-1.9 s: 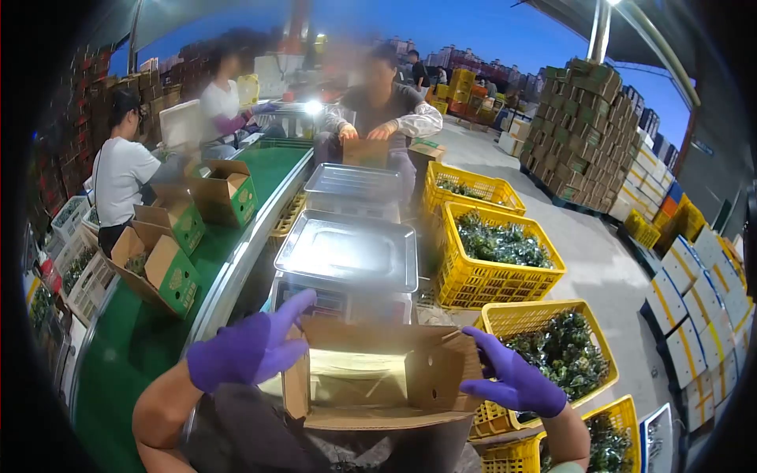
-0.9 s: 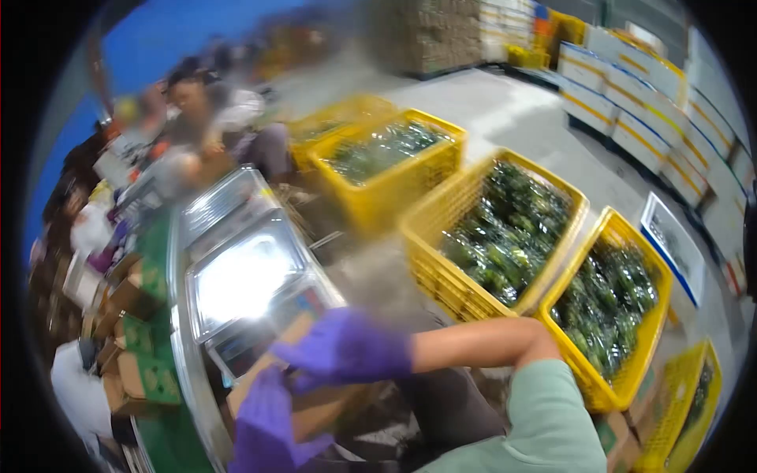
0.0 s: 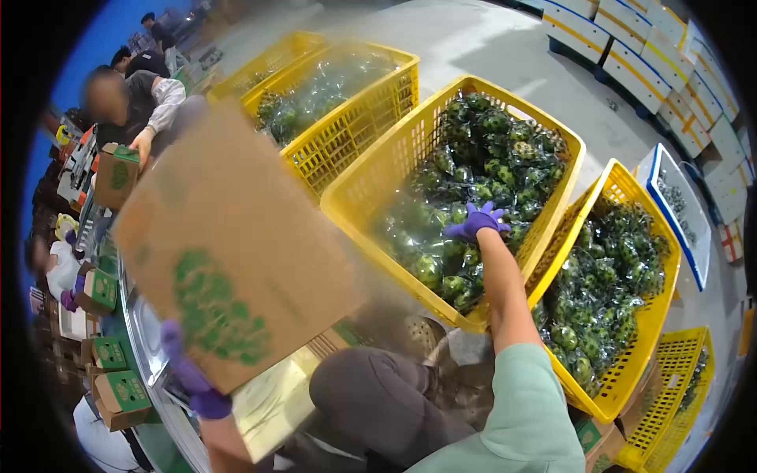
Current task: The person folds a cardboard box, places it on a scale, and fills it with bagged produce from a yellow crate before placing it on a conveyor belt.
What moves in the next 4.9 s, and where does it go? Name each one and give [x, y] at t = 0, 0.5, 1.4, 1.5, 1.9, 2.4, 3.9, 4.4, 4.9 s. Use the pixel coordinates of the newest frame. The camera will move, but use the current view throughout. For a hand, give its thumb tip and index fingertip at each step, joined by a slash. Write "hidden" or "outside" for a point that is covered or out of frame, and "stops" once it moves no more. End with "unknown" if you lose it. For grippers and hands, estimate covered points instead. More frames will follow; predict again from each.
cardboard box with green print: [237, 248] [317, 238] [304, 246] [303, 247] [298, 255] [265, 244] [123, 308] stops
bagged green fruit: [464, 227] [430, 168] [297, 256] [292, 259] [280, 275] hidden hidden hidden hidden
left hand: [168, 330]/[182, 300] [257, 278]/[279, 257] [273, 324]/[298, 305] [273, 333]/[296, 316] [258, 332]/[270, 311] [255, 335]/[248, 303] [132, 406]/[133, 395] [129, 413]/[120, 398] [126, 416]/[118, 402]
right hand: [448, 225]/[473, 196] [438, 182]/[446, 165] [373, 130]/[387, 120] [394, 179]/[423, 161] [421, 216]/[432, 197] [121, 357]/[103, 298] [427, 250]/[430, 249] unknown

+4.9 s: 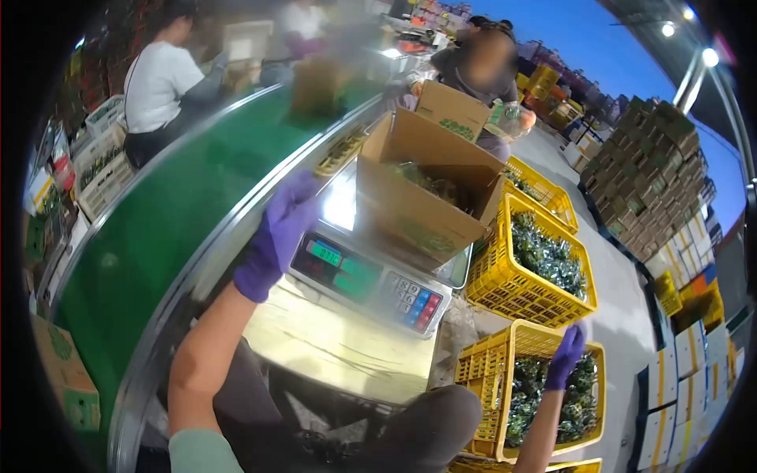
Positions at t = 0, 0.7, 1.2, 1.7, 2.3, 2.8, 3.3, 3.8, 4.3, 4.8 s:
bagged green fruit: hidden [529, 392] [477, 127] [416, 169] [416, 169] [416, 169] [416, 169] hidden hidden hidden
bagged green fruit: hidden hidden hidden hidden hidden outside outside [572, 130] [453, 182] [453, 182]
left hand: [312, 200]/[308, 175] [306, 194]/[303, 171] [311, 201]/[310, 169] [300, 189]/[305, 165] [294, 192]/[298, 167] [283, 176]/[291, 169] [297, 202]/[302, 182] [308, 207]/[321, 195] [302, 202]/[318, 192] [294, 195]/[309, 186]
right hand: [565, 332]/[567, 323] [536, 393]/[540, 384] [519, 178]/[518, 147] [548, 272]/[546, 252] [566, 424]/[575, 417] outside outside [552, 184]/[585, 154] [526, 175]/[529, 166] [527, 228]/[533, 210]

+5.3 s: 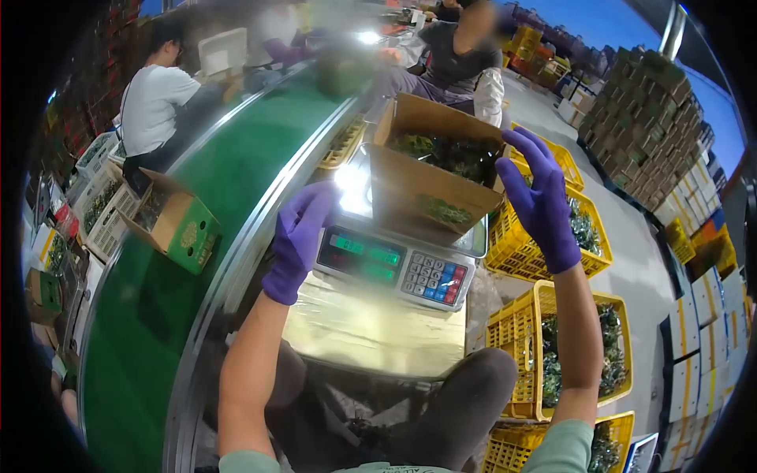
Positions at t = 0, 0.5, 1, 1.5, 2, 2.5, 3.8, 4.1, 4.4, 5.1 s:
bagged green fruit: hidden hidden hidden [583, 452] [680, 349] [413, 141] stops
bagged green fruit: hidden hidden hidden hidden hidden hidden [464, 162] [531, 129] [626, 289] hidden
left hand: [322, 196]/[335, 188] [302, 196]/[307, 173] [357, 215]/[359, 189] [290, 172]/[303, 155] [355, 216]/[364, 211] [322, 235]/[337, 222] [336, 240]/[349, 228] [334, 238]/[346, 226] [321, 227]/[333, 219] [336, 243]/[337, 215]
right hand: [507, 168]/[514, 136] [596, 424]/[608, 425] [554, 467]/[564, 471] [577, 448]/[582, 450] [672, 370]/[685, 367] [479, 151]/[477, 136] [476, 164]/[473, 146] [565, 146]/[570, 131] [636, 308]/[646, 298] [562, 451]/[566, 456]

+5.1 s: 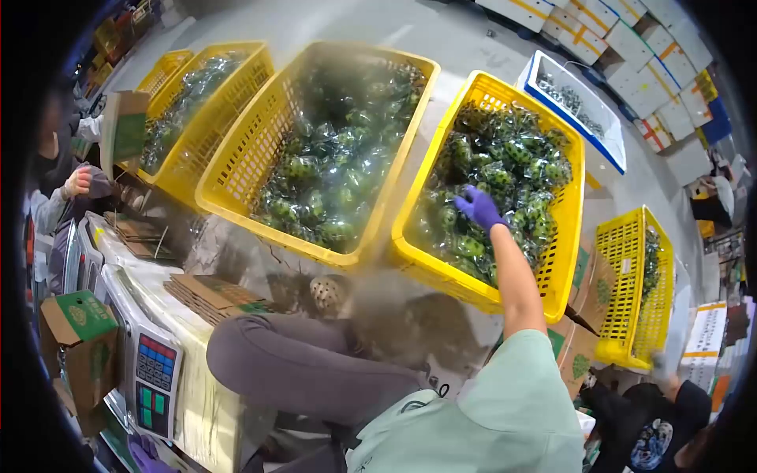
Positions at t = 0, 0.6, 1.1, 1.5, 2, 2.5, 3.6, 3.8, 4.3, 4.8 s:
bagged green fruit: [461, 199] [436, 113] hidden [69, 361] [69, 361] [69, 361] hidden hidden hidden [185, 447]
left hand: [144, 442]/[127, 434] [129, 455]/[122, 442] outside/[131, 464] outside/[132, 468] outside/[131, 469] [136, 472]/[129, 459] [55, 350]/[51, 340] unknown
right hand: [460, 196]/[473, 188] [466, 130]/[458, 125] unknown

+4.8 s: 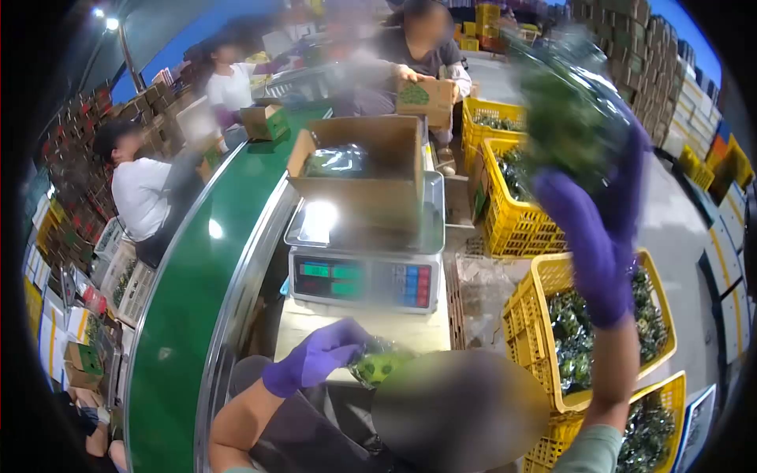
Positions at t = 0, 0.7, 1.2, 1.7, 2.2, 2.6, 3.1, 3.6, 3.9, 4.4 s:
cardboard box with green print: [361, 177] [361, 177] [361, 177] [369, 179] [355, 212] [327, 347] [331, 346] [324, 342] [317, 337] [317, 351]
bagged green fruit: [381, 364] [499, 382] [657, 401] hidden hidden hidden hidden hidden hidden hidden
bagged green fruit: [568, 112] [319, 168] [319, 168] [343, 161] [323, 223] [295, 351] [315, 318] [350, 340] [332, 336] hidden
left hand: [356, 348]/[368, 342] [434, 403]/[451, 378] [382, 381]/[403, 358] [303, 179]/[310, 173] [290, 222]/[308, 220] [245, 314]/[252, 299] [284, 316]/[294, 302] [336, 348]/[339, 340] [233, 294]/[240, 271] [308, 350]/[303, 293]
right hand: [544, 187]/[578, 104] [470, 398]/[497, 347] [649, 402]/[660, 397] [445, 280]/[481, 206] [384, 291]/[396, 266] [370, 409]/[367, 392] [363, 403]/[365, 389] [364, 402]/[361, 379] [364, 347]/[369, 330] [312, 400]/[321, 372]

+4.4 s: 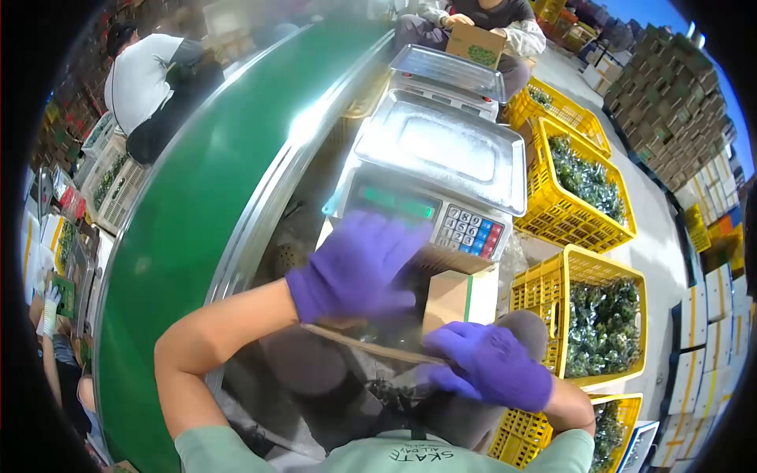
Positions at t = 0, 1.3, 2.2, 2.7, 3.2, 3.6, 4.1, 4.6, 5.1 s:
cardboard box with green print: [402, 302] [262, 227] [212, 132] stops
cardboard box with green print: hidden hidden hidden [625, 259] [556, 323] [473, 360] [461, 360] [514, 332] [496, 354]
left hand: [411, 303]/[423, 231] [202, 193]/[188, 138] [492, 242]/[496, 169] [546, 274]/[554, 206] [451, 391]/[470, 343] [463, 408]/[459, 325] [445, 315]/[496, 256] [508, 345]/[527, 262] [453, 378]/[480, 304]
right hand: [429, 372]/[434, 335] [288, 255]/[277, 246] [496, 275]/[491, 279] [639, 301]/[633, 290] [621, 309]/[632, 267] [563, 312]/[616, 241] [508, 355]/[524, 332] [514, 380]/[516, 357] [512, 349]/[539, 282]

